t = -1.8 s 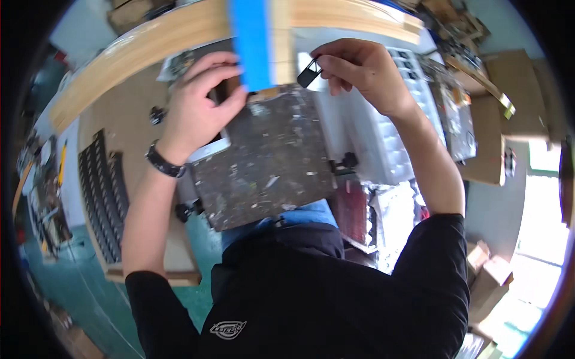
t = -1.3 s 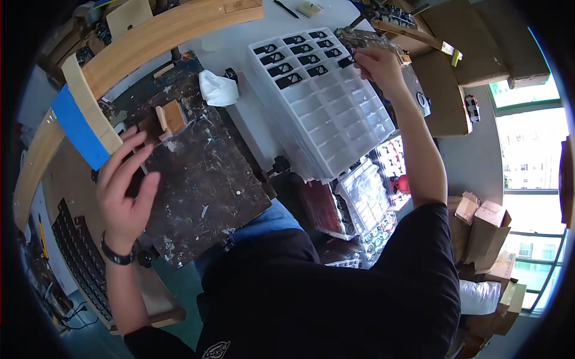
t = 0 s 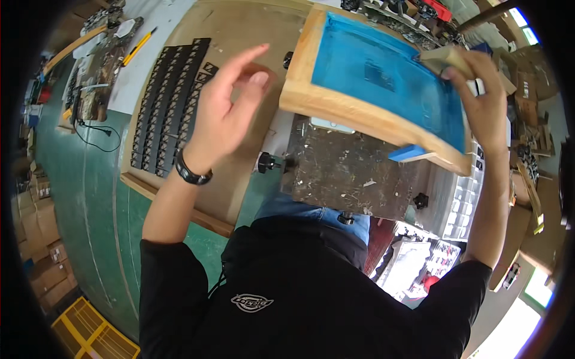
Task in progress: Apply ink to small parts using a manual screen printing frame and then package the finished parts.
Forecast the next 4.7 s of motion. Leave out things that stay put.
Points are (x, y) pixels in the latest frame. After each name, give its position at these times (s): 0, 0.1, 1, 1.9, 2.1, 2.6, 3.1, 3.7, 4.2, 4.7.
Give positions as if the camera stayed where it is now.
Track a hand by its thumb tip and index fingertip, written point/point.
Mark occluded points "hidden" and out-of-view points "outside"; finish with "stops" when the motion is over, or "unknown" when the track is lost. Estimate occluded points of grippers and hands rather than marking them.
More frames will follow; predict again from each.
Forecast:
wooden screen printing frame with blue mesh: (385, 83) (385, 83) (385, 83) (385, 83) (393, 92) (380, 90) (411, 48) stops
wooden squeegee: (444, 61) (450, 56) (450, 56) (450, 56) (450, 56) (423, 115) (454, 33) stops
small black plastic part: hidden hidden (400, 94) (465, 169) stops
small black plastic part: (208, 69) (208, 69) (208, 69) (208, 69) (208, 69) (208, 69) (208, 69) (208, 69) (479, 142) (497, 185)
small black plastic part: hidden hidden hidden hidden hidden hidden (211, 83) (231, 68) hidden hidden
left hand: (264, 86)/(266, 55) (245, 72)/(242, 46) (365, 87)/(375, 70) (206, 10)/outside (228, 40)/(264, 28) (269, 88)/(285, 69) (225, 81)/(209, 64) (235, 79)/(236, 62) (376, 88)/(386, 72) (359, 114)/(374, 90)
right hand: (452, 75)/(457, 52) (471, 63)/(475, 43) (422, 92)/(418, 90) (490, 151)/(489, 147) (487, 102)/(489, 93) (420, 122)/(423, 99) (492, 73)/(494, 56) (413, 90)/(411, 84) (474, 137)/(469, 130) (486, 178)/(485, 174)

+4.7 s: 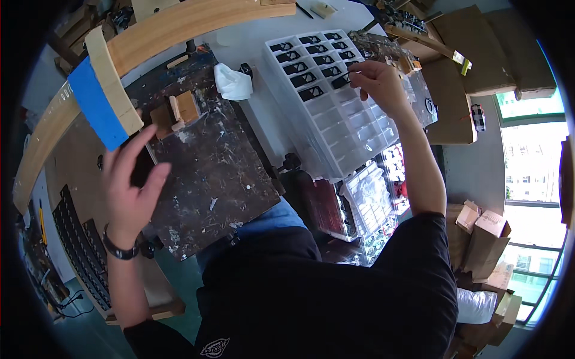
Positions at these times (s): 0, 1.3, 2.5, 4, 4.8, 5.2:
wooden screen printing frame with blue mesh: (121, 54) (121, 54) (121, 54) (153, 128) (126, 54) (126, 54)
wooden squeegee: (153, 7) (169, 45) hidden (166, 101) outside outside
left hand: (153, 165)/(147, 136) (95, 208)/(86, 186) (160, 130)/(157, 108) (111, 209)/(100, 183) (78, 190)/(66, 194) (80, 191)/(74, 187)
right hand: (356, 74)/(354, 72) (172, 50)/(166, 23) (229, 78)/(227, 75) (181, 108)/(162, 87) (299, 20)/outside (257, 73)/(250, 64)

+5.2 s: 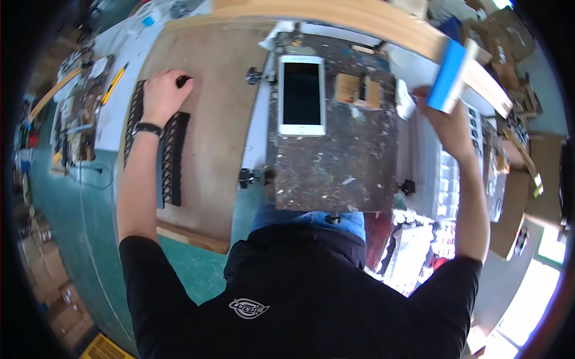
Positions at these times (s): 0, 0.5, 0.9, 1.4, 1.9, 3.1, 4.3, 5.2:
wooden screen printing frame with blue mesh: (373, 18) (373, 18) (373, 18) (373, 18) (341, 5) (350, 81) (350, 81) (356, 83)
wooden squeegee: (409, 7) (409, 7) (409, 7) (409, 7) (409, 7) (407, 34) hidden (394, 38)
small black plastic part: (363, 89) (360, 88) (466, 152) (447, 160) stops
small black plastic part: (182, 81) (257, 75) (349, 84) hidden hidden hidden (442, 122) hidden
left hand: (188, 82)/(182, 75) (306, 90)/(311, 70) (353, 99)/(363, 81) (295, 113)/(306, 89) (167, 46)/(191, 27) (214, 91)/(211, 70) (350, 92)/(357, 73) (217, 69)/(232, 52)
right hand: (422, 107)/(419, 96) (373, 80)/(368, 72) (472, 154)/(470, 146) (479, 156)/(480, 146) (490, 156)/(488, 144) (421, 46)/(422, 19) (457, 131)/(454, 122) (458, 86)/(457, 75)

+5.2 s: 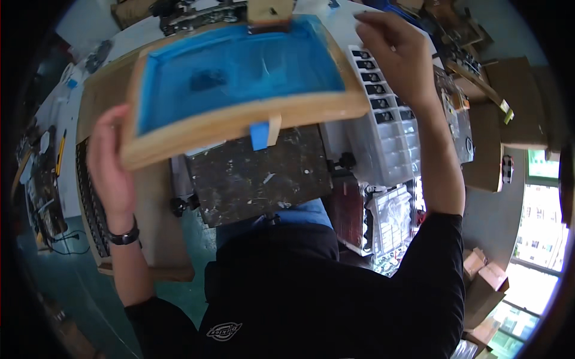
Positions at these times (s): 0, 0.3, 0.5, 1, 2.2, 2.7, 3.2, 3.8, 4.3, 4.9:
wooden screen printing frame with blue mesh: (243, 76) (235, 84) (232, 86) (246, 49) (246, 49) (246, 49) (238, 84) (212, 89) (213, 13) (213, 13)
wooden squeegee: (270, 13) (264, 32) (266, 92) outside outside outside (275, 14) (291, 36) outside hidden
small black plastic part: hidden hidden hidden (259, 82) (428, 99) (424, 111) stops
small black plastic part: hidden hidden hidden (105, 148) (105, 148) (105, 148) (105, 148) (105, 148) (105, 148) (259, 79)
small black plastic part: hidden hidden hidden hidden hidden hidden hidden hidden (108, 157) (155, 111)
left hand: (109, 124)/(123, 100) (149, 156)/(148, 127) (152, 152)/(149, 123) (114, 141)/(104, 134) (243, 86)/(253, 67) (164, 109)/(165, 79) (137, 145)/(139, 118) (153, 158)/(144, 127) (111, 157)/(102, 152) (153, 125)/(151, 106)
right hand: (361, 31)/(359, 21) (264, 46)/(249, 15) (278, 103)/(260, 82) outside (442, 102)/(437, 94) (444, 108)/(444, 100) (309, 28)/outside (278, 52)/(270, 27) (370, 32)/(365, 16) (255, 65)/(255, 59)

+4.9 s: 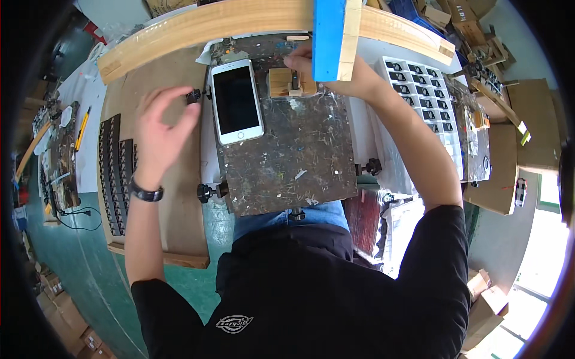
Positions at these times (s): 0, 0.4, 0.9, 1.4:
small black plastic part: (296, 79) (422, 118) (414, 141) (414, 142)
small black plastic part: (192, 97) (233, 85) (288, 74) hidden
left hand: (189, 110)/(188, 91) (283, 80)/(287, 65) (283, 85)/(288, 68) (256, 102)/(258, 72)
right hand: (296, 65)/(295, 59) (432, 121)/(429, 110) (427, 142)/(427, 129) (428, 130)/(426, 120)

